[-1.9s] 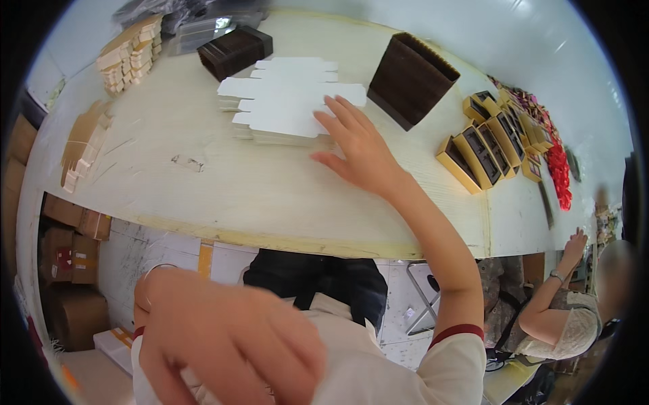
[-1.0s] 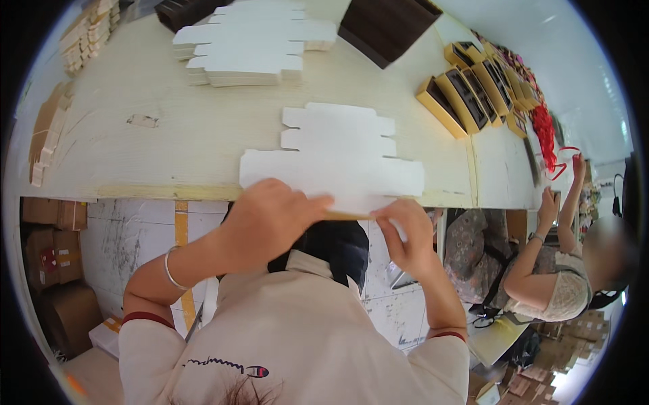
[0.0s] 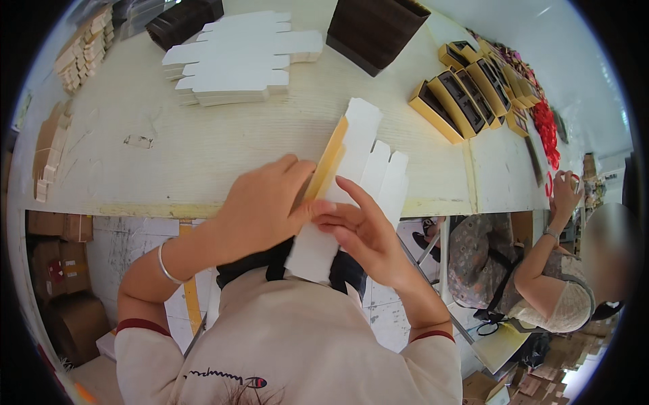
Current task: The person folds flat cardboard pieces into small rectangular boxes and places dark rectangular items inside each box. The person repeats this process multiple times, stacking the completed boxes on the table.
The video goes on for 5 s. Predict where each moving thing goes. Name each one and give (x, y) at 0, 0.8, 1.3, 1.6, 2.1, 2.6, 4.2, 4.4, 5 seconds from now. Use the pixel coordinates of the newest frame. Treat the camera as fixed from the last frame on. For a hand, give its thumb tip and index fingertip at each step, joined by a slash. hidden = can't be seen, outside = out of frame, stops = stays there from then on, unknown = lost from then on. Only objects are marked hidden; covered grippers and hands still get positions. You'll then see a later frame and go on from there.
gold and white cardboard box: (347, 187) (324, 184) (328, 177) (325, 176) (329, 180) (327, 171) (331, 157) (321, 160) (321, 158)
left hand: (321, 205)/(313, 178) (305, 158)/(317, 150) (305, 196)/(308, 176) (314, 210)/(304, 186) (289, 236)/(305, 210) (318, 226)/(314, 218) (307, 193)/(325, 165) (295, 219)/(309, 192) (318, 200)/(316, 196)
right hand: (334, 234)/(328, 189) (342, 225)/(340, 204) (338, 198)/(345, 190) (360, 209)/(353, 178) (338, 228)/(341, 215) (334, 231)/(333, 204) (340, 206)/(338, 179) (374, 210)/(357, 180) (336, 206)/(340, 198)

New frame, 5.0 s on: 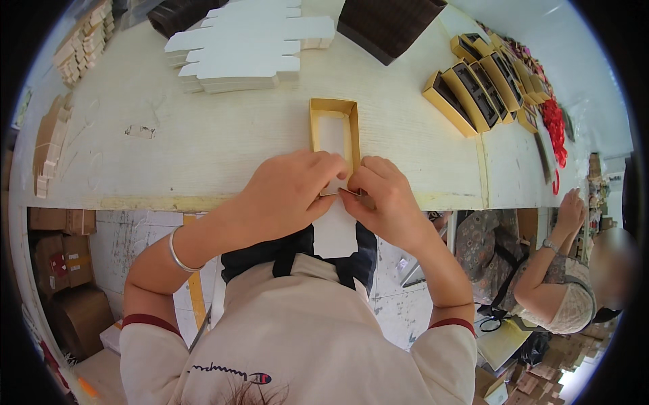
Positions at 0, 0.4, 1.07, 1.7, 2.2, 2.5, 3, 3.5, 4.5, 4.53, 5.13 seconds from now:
gold and white cardboard box: (335, 149) (335, 148) (338, 145) (332, 159) (324, 175) (327, 174) (340, 178) (341, 180) (317, 184) (320, 180) (493, 77)
dark brown plastic tray: hidden hidden hidden hidden outside outside (385, 190) (393, 172) (318, 178) (319, 174) (500, 72)
left hand: (330, 193)/(328, 188) (330, 195)/(327, 190) (327, 190)/(327, 185) (307, 222)/(286, 199) (296, 206)/(316, 147) (304, 200)/(318, 137) (311, 204)/(333, 135) (315, 211)/(340, 138) (300, 206)/(326, 137) (304, 206)/(330, 139) (294, 273)/(306, 189)
right hand: (348, 199)/(353, 192) (366, 217)/(350, 193) (345, 199)/(346, 180) (341, 234)/(327, 200) (422, 12)/(425, 11) outside (414, 152)/(409, 176) (411, 123)/(403, 145) (346, 250)/(352, 175) (338, 252)/(342, 179) (501, 112)/(502, 93)

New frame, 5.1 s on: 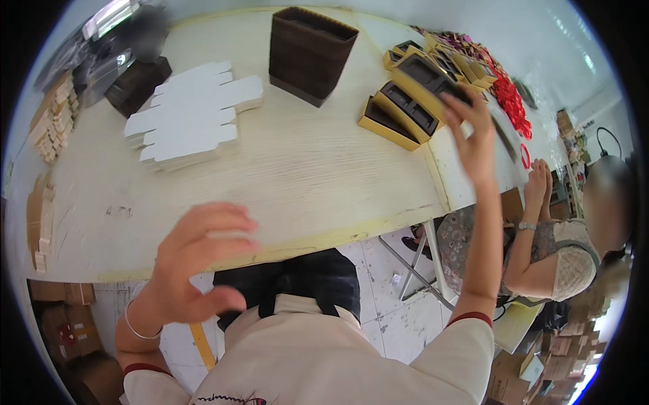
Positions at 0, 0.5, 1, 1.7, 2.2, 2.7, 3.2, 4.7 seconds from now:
gold and white cardboard box: (191, 111) (191, 111) (185, 108) (277, 210) (282, 206) (270, 251) (273, 219) (266, 206)
right hand: (440, 118)/(436, 99) (252, 156)/(239, 135) (219, 121)/(219, 113) (315, 251)/(310, 234) (300, 227)/(299, 217) (280, 286)/(270, 238) (312, 245)/(310, 231) (280, 275)/(283, 263)

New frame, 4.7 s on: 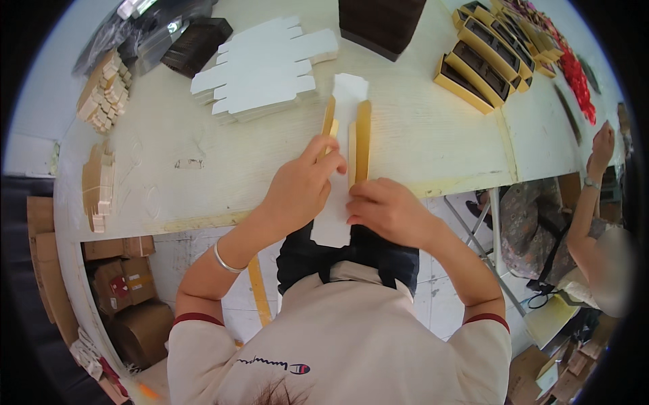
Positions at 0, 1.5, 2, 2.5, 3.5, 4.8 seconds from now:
gold and white cardboard box: (343, 154) (344, 147) (343, 144) (344, 141) (341, 168) (350, 147)
left hand: (320, 177)/(340, 160) (344, 194)/(339, 184) (348, 191)/(345, 187) (342, 176)/(343, 157) (332, 195)/(337, 183) (351, 192)/(347, 190)
right hand: (352, 223)/(357, 211) (361, 190)/(359, 183) (372, 231)/(358, 201) (358, 181)/(362, 171) (370, 197)/(363, 174) (372, 157)/(371, 116)

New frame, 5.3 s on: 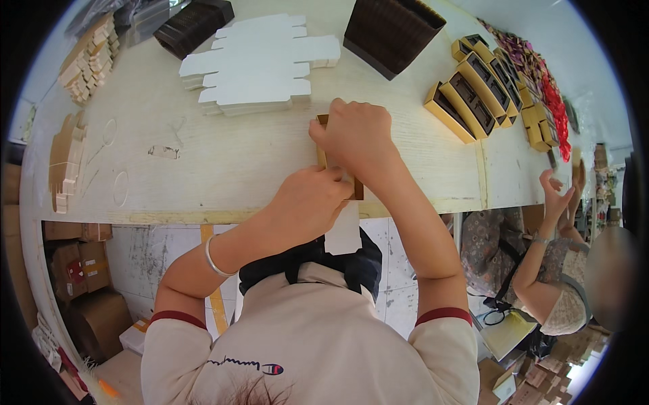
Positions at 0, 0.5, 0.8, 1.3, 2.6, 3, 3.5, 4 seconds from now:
gold and white cardboard box: (341, 167) (336, 158) (335, 156) (342, 159) (335, 172) (335, 166) (341, 166) (354, 187)
dark brown plastic tray: hidden hidden hidden hidden (402, 0) (402, 2) outside (367, 184)
left hand: (342, 202)/(340, 200) (332, 203)/(326, 200) (328, 201)/(325, 198) (341, 199)/(339, 179) (304, 152)/(309, 143) (316, 196)/(314, 136) (316, 196)/(316, 133) (323, 205)/(340, 145)
right hand: (299, 129)/(345, 132) (357, 207)/(346, 194) (356, 220)/(339, 202) (346, 198)/(356, 183) (369, 187)/(376, 165) (420, 35)/(425, 30) (477, 3)/(470, 3) (407, 152)/(397, 168)

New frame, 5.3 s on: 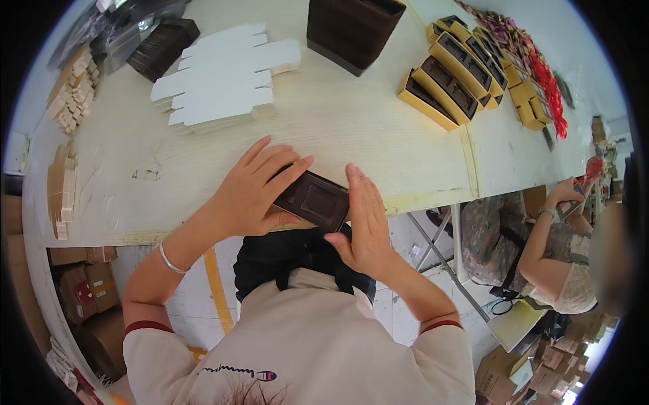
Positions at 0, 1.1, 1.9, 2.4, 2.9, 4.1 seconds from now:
gold and white cardboard box: (307, 201) (303, 204) (310, 199) (308, 203) (484, 70) hidden
dark brown plastic tray: (308, 196) (303, 199) (310, 194) (309, 201) (490, 62) hidden
gold and white cardboard box: (223, 75) (223, 75) (223, 75) (223, 75) (223, 75) (314, 186)
left hand: (300, 219)/(312, 159) (308, 227)/(308, 184) (282, 228)/(288, 181) (290, 227)/(288, 174) (221, 160)/(208, 127) (298, 226)/(300, 214)
right hand: (318, 233)/(345, 177) (328, 177)/(328, 158) (330, 223)/(326, 196) (341, 221)/(336, 201) (487, 78)/(495, 62) (344, 230)/(340, 219)

